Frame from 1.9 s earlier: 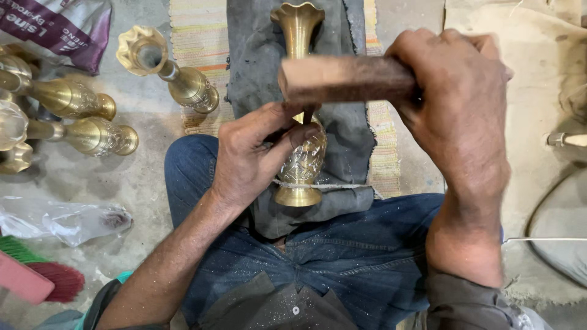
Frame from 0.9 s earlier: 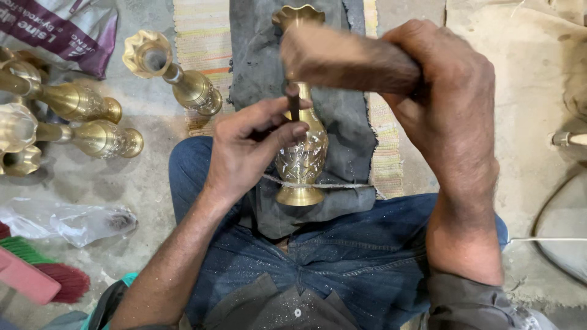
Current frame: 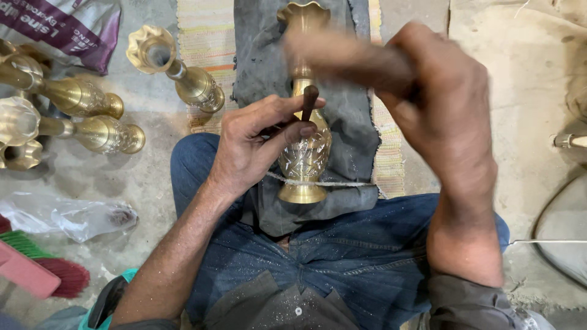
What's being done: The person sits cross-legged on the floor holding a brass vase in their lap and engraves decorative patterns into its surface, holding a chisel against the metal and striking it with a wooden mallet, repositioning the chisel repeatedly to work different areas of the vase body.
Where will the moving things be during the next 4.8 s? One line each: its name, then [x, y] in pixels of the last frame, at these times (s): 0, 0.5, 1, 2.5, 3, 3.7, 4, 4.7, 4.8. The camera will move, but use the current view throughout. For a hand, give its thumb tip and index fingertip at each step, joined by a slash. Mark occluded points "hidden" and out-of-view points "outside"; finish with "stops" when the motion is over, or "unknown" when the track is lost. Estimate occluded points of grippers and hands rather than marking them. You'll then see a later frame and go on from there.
wooden mallet: [371, 62] [374, 54] [351, 32] [342, 49] [350, 28] [369, 20] [343, 49] [349, 37] [385, 11]
dark metal chisel: [306, 112] [305, 111] [304, 90] [302, 96] [303, 94] [304, 94] [304, 92] [298, 91] [299, 89]
left hand: [308, 131]/[313, 98] [308, 131]/[313, 101] [310, 107]/[308, 84] [308, 111]/[307, 86] [309, 114]/[309, 87] [310, 112]/[312, 84] [309, 112]/[312, 85] [306, 104]/[307, 78] [306, 104]/[307, 79]
right hand: [370, 76]/[397, 62] [372, 81]/[397, 64] [354, 47]/[362, 20] [354, 59]/[364, 35] [353, 60]/[365, 33] [350, 63]/[359, 29] [351, 59]/[362, 30] [355, 50]/[374, 30] [353, 36]/[381, 31]

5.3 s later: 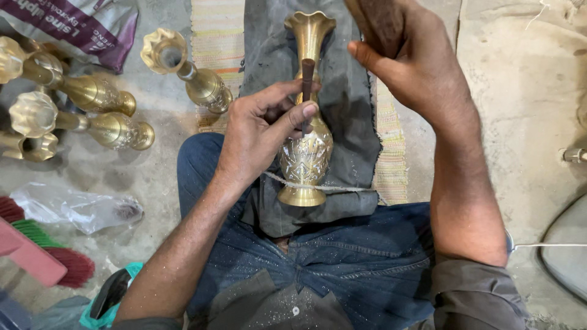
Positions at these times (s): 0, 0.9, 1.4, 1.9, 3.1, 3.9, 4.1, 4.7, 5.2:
wooden mallet: [382, 23] [365, 39] [362, 61] [364, 33] [363, 31] [395, 22] [355, 30] [351, 42] [384, 35]
dark metal chisel: [306, 93] [306, 107] [305, 103] [310, 94] [314, 93] [306, 93] [306, 93] [306, 93] [309, 88]
left hand: [312, 112]/[313, 85] [311, 128]/[311, 102] [309, 119]/[308, 96] [315, 108]/[319, 85] [319, 110]/[322, 87] [308, 107]/[315, 86] [308, 107]/[315, 86] [309, 107]/[317, 85] [311, 104]/[320, 77]
right hand: [359, 56]/[378, 40] [375, 54]/[382, 29] [371, 67]/[383, 46] [366, 54]/[382, 32] [357, 64]/[374, 47] [358, 42]/[383, 42] [354, 61]/[369, 48] [356, 63]/[377, 46] [365, 71]/[385, 44]

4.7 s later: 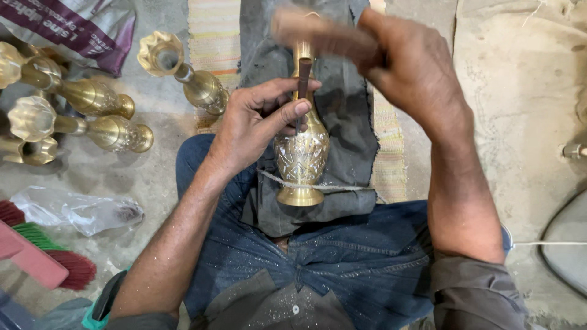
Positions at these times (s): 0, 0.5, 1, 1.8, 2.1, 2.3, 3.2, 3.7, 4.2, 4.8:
wooden mallet: [347, 41] [379, 34] [338, 127] [349, 127] [343, 125] [359, 103] [386, 84] [402, 86] [399, 86] [391, 88]
dark metal chisel: [303, 93] [305, 87] [265, 132] [267, 131] [266, 131] [268, 125] [316, 121] [321, 115] [318, 108] [322, 115]
left hand: [306, 107]/[313, 84] [307, 104]/[316, 76] [269, 141]/[273, 133] [271, 141]/[271, 134] [271, 139]/[269, 131] [279, 148]/[273, 132] [319, 140]/[317, 112] [324, 136]/[322, 109] stops
right hand: [352, 62]/[372, 44] [361, 69]/[380, 43] [317, 155]/[346, 123] [327, 155]/[334, 126] [325, 155]/[336, 127] [337, 136]/[354, 112] [392, 100]/[411, 81] [401, 101]/[429, 97] [397, 108]/[420, 95] [396, 106]/[421, 103]

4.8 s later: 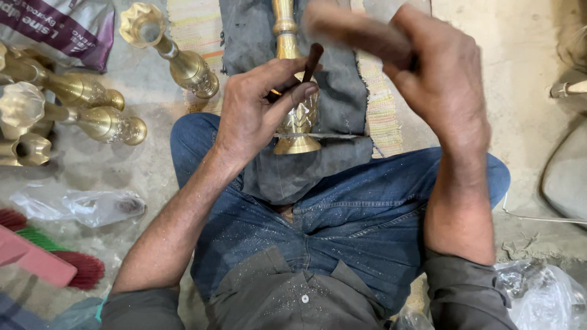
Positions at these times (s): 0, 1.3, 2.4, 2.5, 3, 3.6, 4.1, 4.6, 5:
wooden mallet: [374, 37] [420, 53] [418, 119] [413, 117] [413, 85] [329, 15] [302, 37] [342, 22] [408, 46]
dark metal chisel: [309, 71] [318, 81] [320, 84] [324, 87] [325, 91] [276, 91] [272, 98] [298, 84] [293, 65]
left hand: [312, 91]/[307, 64] [317, 103]/[322, 72] [322, 105]/[336, 73] [319, 107]/[334, 76] [322, 112]/[328, 84] [292, 96]/[276, 98] [290, 100]/[274, 102] [305, 102]/[300, 82] [304, 85]/[298, 54]
right hand: [381, 55]/[405, 47] [390, 75]/[403, 72] [401, 112]/[417, 114] [403, 113]/[418, 114] [401, 96]/[421, 96] [388, 13]/[379, 4] [397, 8]/[387, 8] [410, 31]/[402, 24] [407, 68]/[427, 45]

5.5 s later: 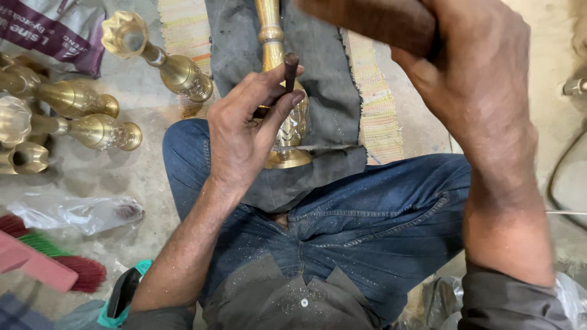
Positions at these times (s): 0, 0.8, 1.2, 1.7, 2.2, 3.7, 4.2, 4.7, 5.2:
wooden mallet: [390, 20] [355, 39] [347, 36] [337, 77] [336, 92] [408, 107] [393, 108] [391, 64] [373, 34]
dark metal chisel: [290, 81] [284, 89] [279, 93] hidden hidden [329, 102] [329, 106] [287, 85] [288, 85]
left hand: [298, 98]/[292, 60] [295, 105]/[281, 78] [291, 107]/[275, 87] [281, 121]/[265, 113] [280, 134]/[261, 131] [321, 122]/[329, 96] [320, 123]/[330, 97] [298, 104]/[291, 72] [301, 108]/[293, 75]
right hand: [411, 48]/[410, 9] [382, 56]/[383, 25] [379, 65]/[381, 37] [389, 70]/[385, 60] [396, 74]/[396, 67] [386, 118]/[403, 116] [389, 113]/[408, 108] [398, 91]/[413, 70] [422, 62]/[432, 45]

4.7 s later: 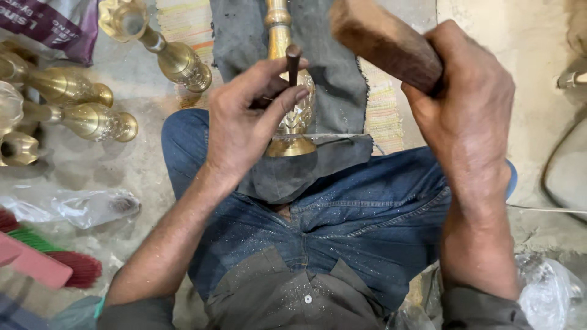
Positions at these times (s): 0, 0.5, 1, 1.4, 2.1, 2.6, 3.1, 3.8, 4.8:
wooden mallet: [399, 50] [381, 19] [374, 39] [369, 37] [367, 47] [400, 37] [370, 53] [398, 37] [379, 34]
dark metal chisel: [293, 72] [294, 72] [295, 77] [296, 77] [298, 83] [300, 80] [302, 85] [306, 79] [300, 68]
left hand: [304, 91]/[297, 57] [306, 95]/[299, 61] [304, 99]/[298, 64] [304, 98]/[297, 70] [307, 103]/[301, 74] [308, 102]/[302, 71] [308, 105]/[303, 67] [308, 104]/[305, 65] [308, 91]/[300, 59]
right hand: [404, 78]/[422, 56] [430, 48]/[442, 30] [399, 57]/[413, 15] [392, 50]/[398, 22] [385, 55]/[394, 22] [381, 59]/[401, 36] [385, 60]/[402, 39] [395, 59]/[406, 45] [395, 49]/[407, 26]

